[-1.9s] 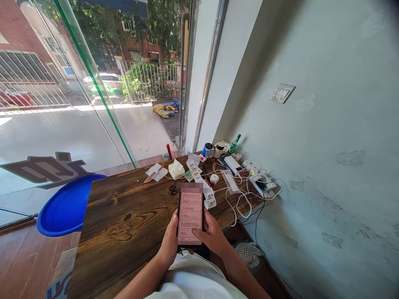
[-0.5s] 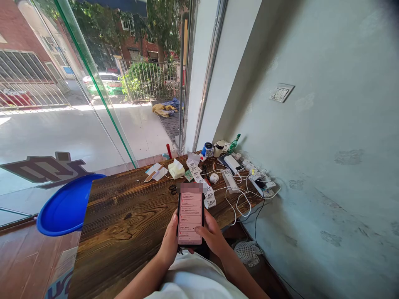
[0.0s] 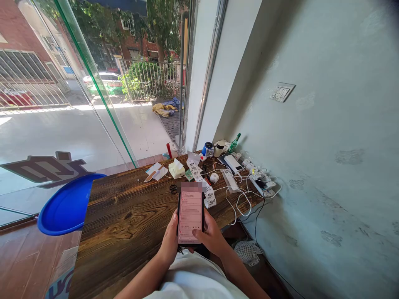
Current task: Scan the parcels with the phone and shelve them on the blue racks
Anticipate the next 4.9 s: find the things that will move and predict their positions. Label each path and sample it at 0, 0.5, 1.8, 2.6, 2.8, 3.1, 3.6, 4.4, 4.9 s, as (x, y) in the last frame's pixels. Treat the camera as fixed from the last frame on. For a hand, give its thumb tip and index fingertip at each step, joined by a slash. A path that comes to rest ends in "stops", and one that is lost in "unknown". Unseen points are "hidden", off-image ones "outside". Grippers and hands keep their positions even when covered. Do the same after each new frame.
right hand: (193, 228)/(190, 207) (194, 217)/(190, 208) (205, 232)/(193, 209) (204, 215)/(200, 189) (204, 212)/(204, 186) (209, 213)/(207, 189) (207, 217)/(197, 195) (207, 219)/(200, 194) (209, 218)/(202, 193)

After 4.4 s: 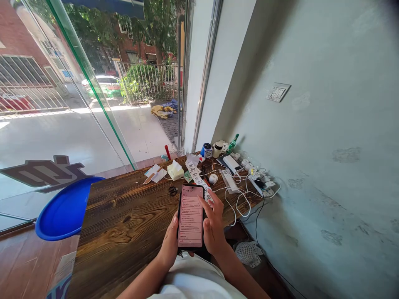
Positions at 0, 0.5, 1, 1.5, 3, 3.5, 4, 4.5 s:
black smartphone with pinkish screen: (191, 217) (191, 217) (191, 217) (190, 218) (190, 218) (199, 209) (218, 195) (242, 181)
white charging cable: (234, 212) (234, 212) (234, 212) (234, 212) (234, 212) (234, 212) (234, 212) (221, 217)
left hand: (180, 215)/(184, 206) (179, 215)/(185, 207) (178, 215)/(184, 207) (178, 215)/(183, 207) (179, 215)/(186, 208) (189, 205)/(191, 201) (210, 193)/(207, 194) (228, 191)/(230, 178)
right hand: (206, 221)/(199, 196) (207, 220)/(200, 195) (206, 230)/(194, 205) (206, 246)/(192, 220) (197, 226)/(200, 204) (198, 227)/(207, 199) (224, 210)/(223, 188) (244, 178)/(237, 185)

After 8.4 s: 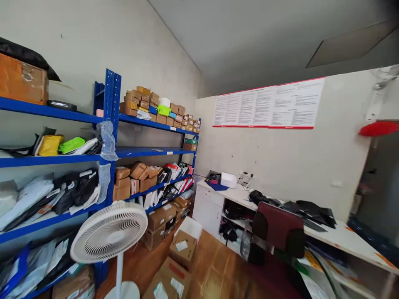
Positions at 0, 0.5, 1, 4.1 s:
light-colored scanning phone: (157, 150) (157, 150) (157, 150) (169, 159)

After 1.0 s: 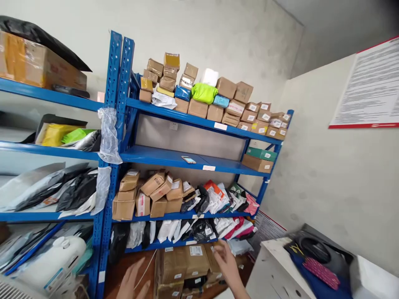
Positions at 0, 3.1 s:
light-colored scanning phone: (189, 159) (198, 179)
left hand: (147, 277)/(146, 260) (176, 155)/(171, 147)
right hand: (214, 247)/(217, 241) (204, 175)/(200, 173)

